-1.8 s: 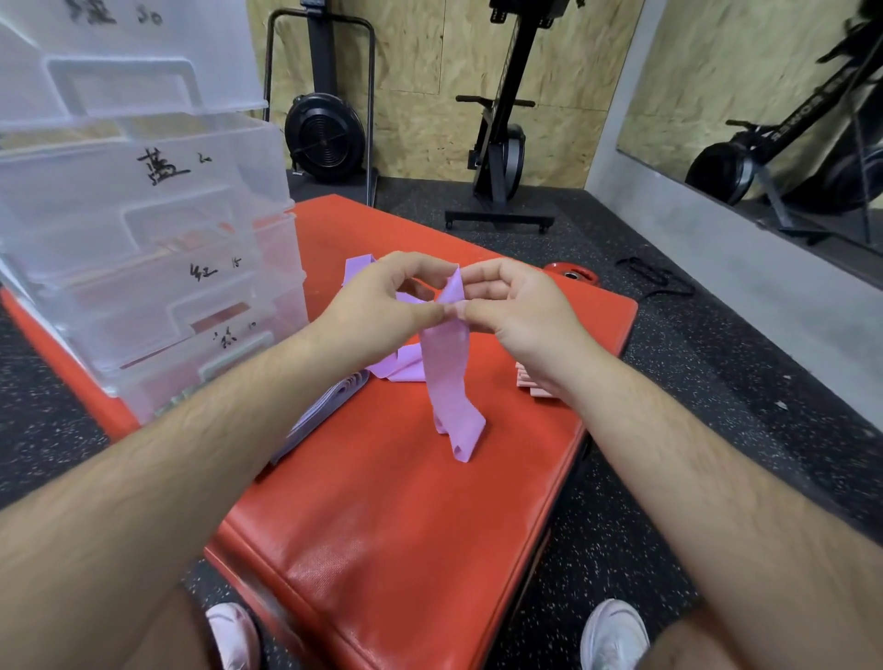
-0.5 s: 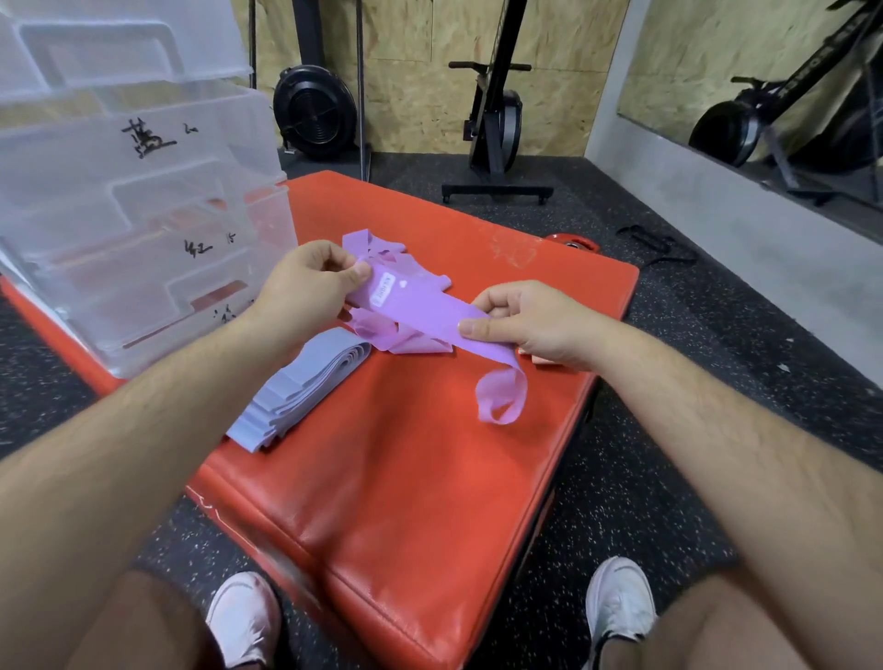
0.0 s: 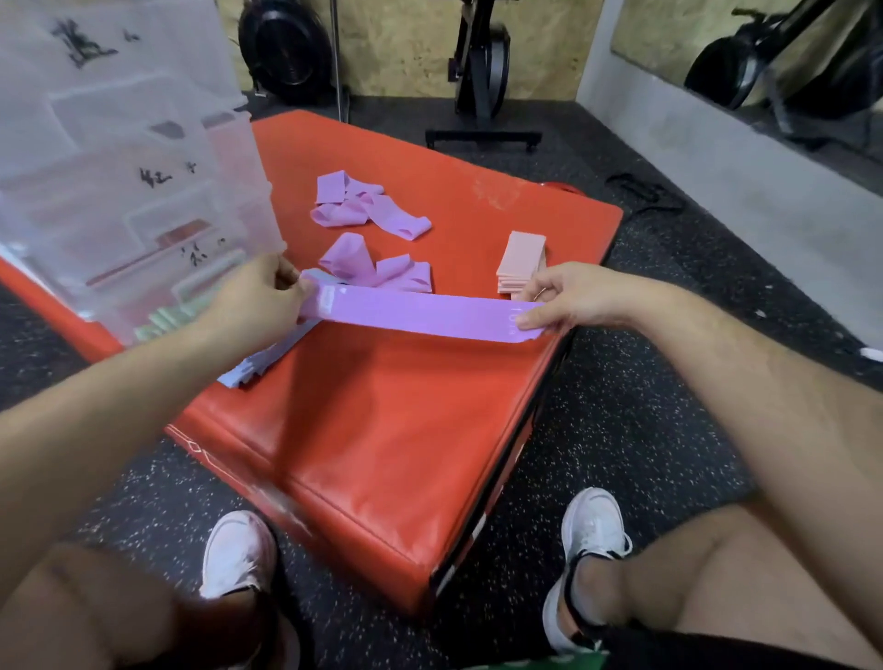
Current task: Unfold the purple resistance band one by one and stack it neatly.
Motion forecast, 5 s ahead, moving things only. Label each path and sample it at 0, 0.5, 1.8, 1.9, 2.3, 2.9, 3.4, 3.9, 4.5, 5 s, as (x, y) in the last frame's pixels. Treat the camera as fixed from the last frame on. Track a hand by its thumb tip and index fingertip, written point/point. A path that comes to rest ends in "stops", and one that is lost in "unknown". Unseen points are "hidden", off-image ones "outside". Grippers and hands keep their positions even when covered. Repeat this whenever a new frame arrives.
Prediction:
purple resistance band: (421, 312) (425, 353) stops
purple resistance band: (373, 269) (373, 269) (373, 269) (373, 269) (373, 269) (405, 249) (421, 233) (444, 234) (402, 262) (406, 253)
left hand: (311, 280)/(301, 291) (313, 348)/(331, 334) (310, 352)/(319, 353) (312, 351)/(319, 354) (366, 290)/(368, 276) (390, 280)/(397, 254) (414, 223)/(412, 222) (418, 186)/(415, 170) (414, 184)/(406, 190) (372, 181)/(371, 194)
right hand: (518, 327)/(519, 314) (516, 345)/(517, 335) (529, 347)/(525, 345) (530, 343)/(526, 344) (438, 296)/(435, 295) (438, 253)/(427, 254) (451, 186)/(451, 186) (455, 166)/(455, 166) (415, 234)/(427, 214) (439, 235)/(435, 221)

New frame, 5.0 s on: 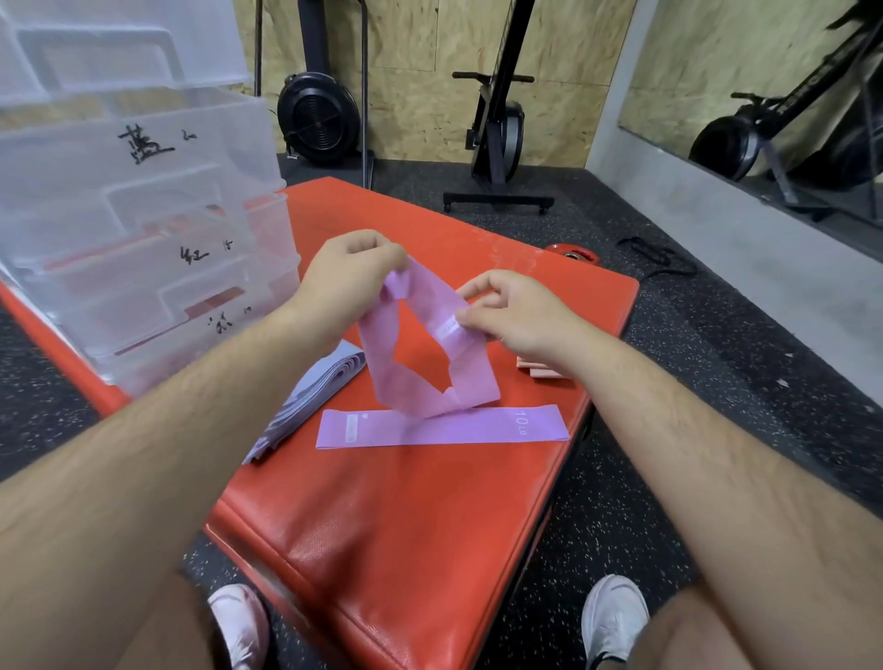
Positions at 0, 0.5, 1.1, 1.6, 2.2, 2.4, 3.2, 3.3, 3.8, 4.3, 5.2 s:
purple resistance band: (430, 338) (437, 348) (424, 342) (428, 353) (425, 332) (429, 317) (454, 368) (448, 386) (449, 413) (446, 428) (442, 424)
left hand: (400, 267)/(398, 281) (463, 281)/(449, 257) (433, 269)/(442, 262) (408, 274)/(418, 275) (408, 274)/(409, 266) (388, 258)/(392, 252) (340, 335)/(341, 322) (341, 348)/(340, 335) (342, 389)/(340, 387) (325, 411)/(340, 409) (397, 351)/(399, 330)
right hand: (463, 317)/(459, 302) (468, 294)/(454, 255) (457, 289)/(457, 279) (429, 306)/(426, 303) (407, 297)/(420, 301) (427, 301)/(442, 305) (557, 371)/(553, 383) (556, 374)/(556, 382) (565, 400)/(547, 400) (559, 426)/(544, 415) (453, 361)/(448, 340)

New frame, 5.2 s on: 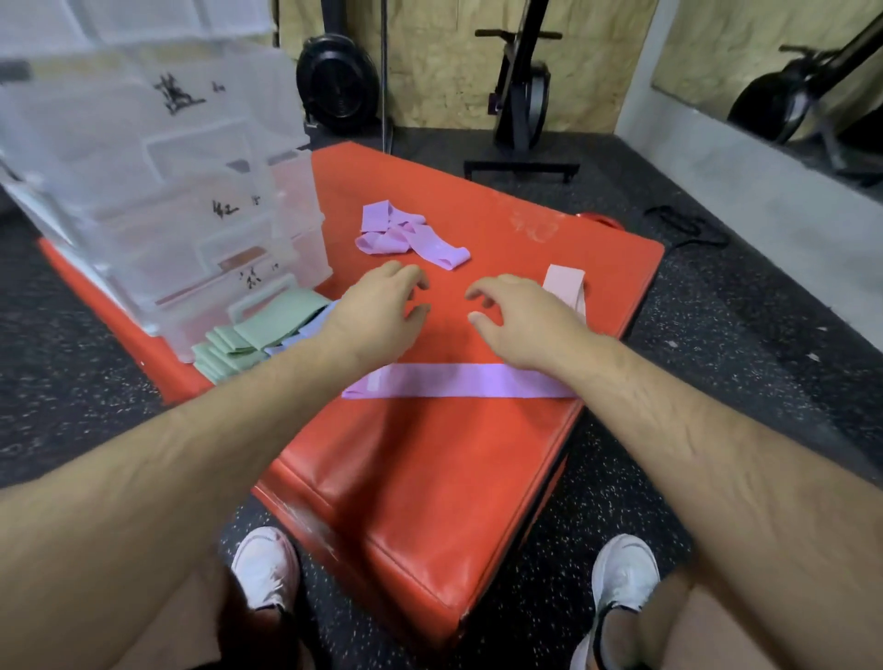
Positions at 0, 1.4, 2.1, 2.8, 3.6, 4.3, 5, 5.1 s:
purple resistance band: (428, 244) (465, 267) (482, 314) (433, 227) (474, 247) (462, 259) (430, 274) (428, 275)
purple resistance band: (381, 224) hidden (469, 291) (425, 308) stops
left hand: (419, 307)/(420, 288) (458, 280)/(453, 288) (463, 315)/(464, 302) (420, 206)/(437, 204) (471, 225)/(466, 174) (452, 216)/(455, 209) (425, 242)/(439, 238) (425, 239)/(434, 234)
right hand: (473, 317)/(468, 298) (478, 294)/(466, 266) (517, 324)/(503, 321) (468, 245)/(470, 225) (493, 203)/(504, 195) (475, 234)/(479, 230) (441, 258)/(433, 238) (433, 264)/(433, 269)

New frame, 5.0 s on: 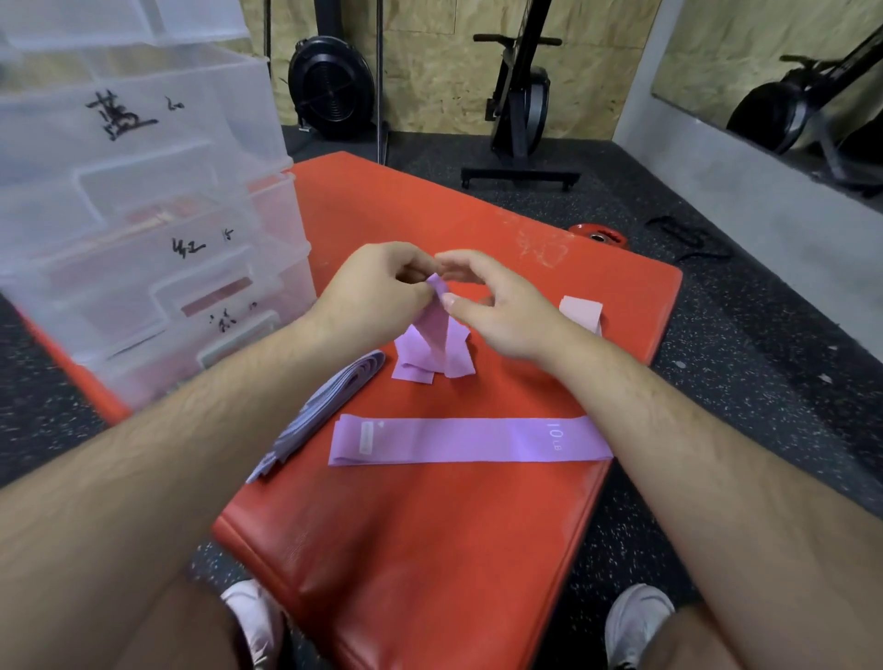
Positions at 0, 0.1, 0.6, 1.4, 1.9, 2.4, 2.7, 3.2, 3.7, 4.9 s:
purple resistance band: (435, 325) (432, 326) (444, 312) (477, 398) (470, 444) (472, 443) (462, 447) stops
purple resistance band: (417, 358) (417, 358) (417, 358) (417, 358) (417, 358) (417, 358) (417, 358) (441, 338) (437, 340) (420, 366)
left hand: (428, 283)/(443, 277) (427, 279)/(438, 274) (399, 260)/(397, 251) (358, 362)/(368, 362) (344, 418)/(362, 418) (343, 427)/(355, 428) (366, 413)/(369, 423) (433, 365)/(434, 344) (424, 368)/(420, 372) (385, 318)/(375, 342)
right hand: (445, 298)/(436, 274) (436, 305)/(436, 310) (445, 320)/(462, 322) (588, 402)/(597, 397) (589, 439)/(584, 426) (580, 439)/(579, 434) (549, 409)/(548, 412) (466, 373)/(448, 362) (463, 357)/(458, 360) (420, 358)/(416, 355)

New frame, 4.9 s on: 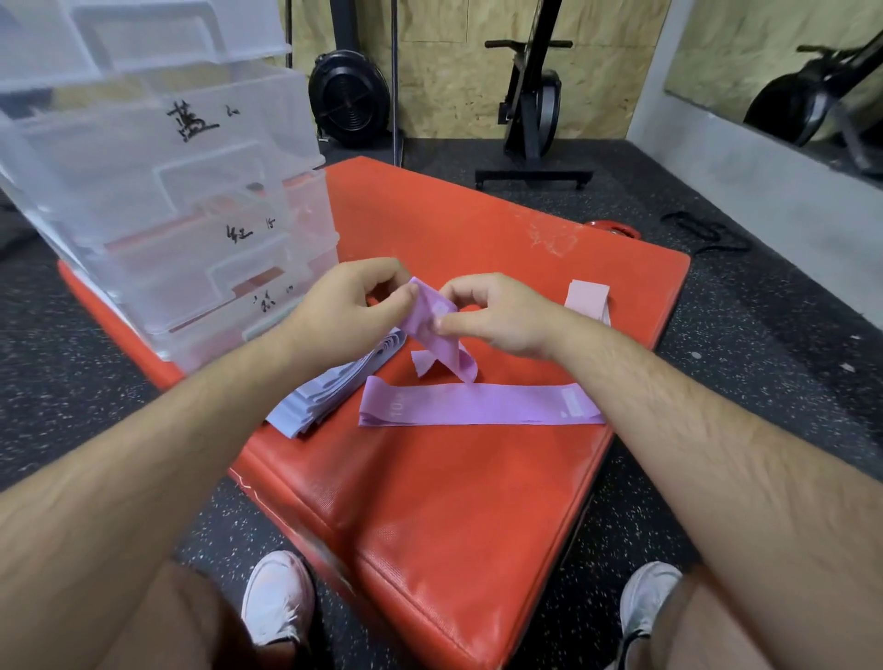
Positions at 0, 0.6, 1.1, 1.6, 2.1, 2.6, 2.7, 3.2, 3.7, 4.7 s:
purple resistance band: (439, 332) (458, 302) (483, 353) (482, 396) (500, 400) (510, 398) (527, 397) (499, 402) (459, 403) (448, 406)
left hand: (408, 288)/(399, 309) (375, 257)/(371, 284) (355, 330)/(349, 358) (368, 377)/(370, 374) (419, 391)/(418, 393) (504, 435)/(510, 412) (519, 440)/(522, 416) (496, 324)/(503, 334) (467, 343)/(456, 333) (405, 376)/(415, 343)
right hand: (438, 326)/(435, 324) (512, 329)/(537, 329) (611, 369)/(610, 357) (596, 405)/(602, 382) (597, 405)/(612, 407) (593, 395)/(613, 391) (608, 386)/(625, 380) (536, 362)/(546, 370) (454, 375)/(465, 374) (435, 351)/(429, 347)

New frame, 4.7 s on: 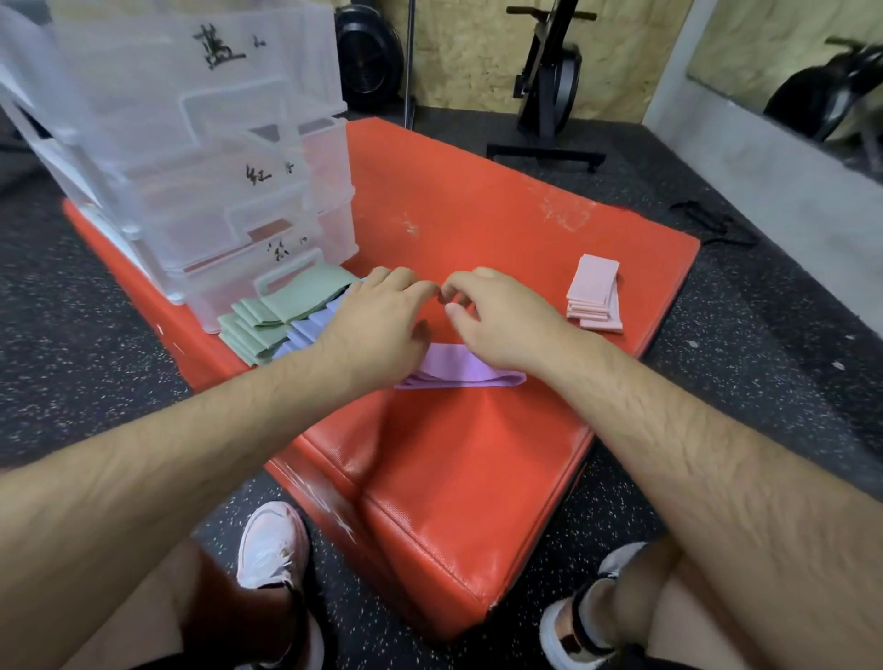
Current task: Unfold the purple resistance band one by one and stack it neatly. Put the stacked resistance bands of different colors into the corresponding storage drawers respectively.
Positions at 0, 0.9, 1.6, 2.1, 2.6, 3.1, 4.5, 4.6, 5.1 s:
stack of green resistance bands: (283, 311) (295, 288) (264, 268) (239, 182) hidden outside outside stops
left hand: (418, 331)/(428, 300) (264, 304)/(267, 325) (264, 277)/(240, 232) (256, 250)/(255, 202) outside outside outside outside (226, 86)/outside
right hand: (448, 308)/(442, 305) (322, 275)/(341, 282) (280, 285)/(274, 253) (302, 208)/(285, 146) outside outside outside outside (256, 34)/outside

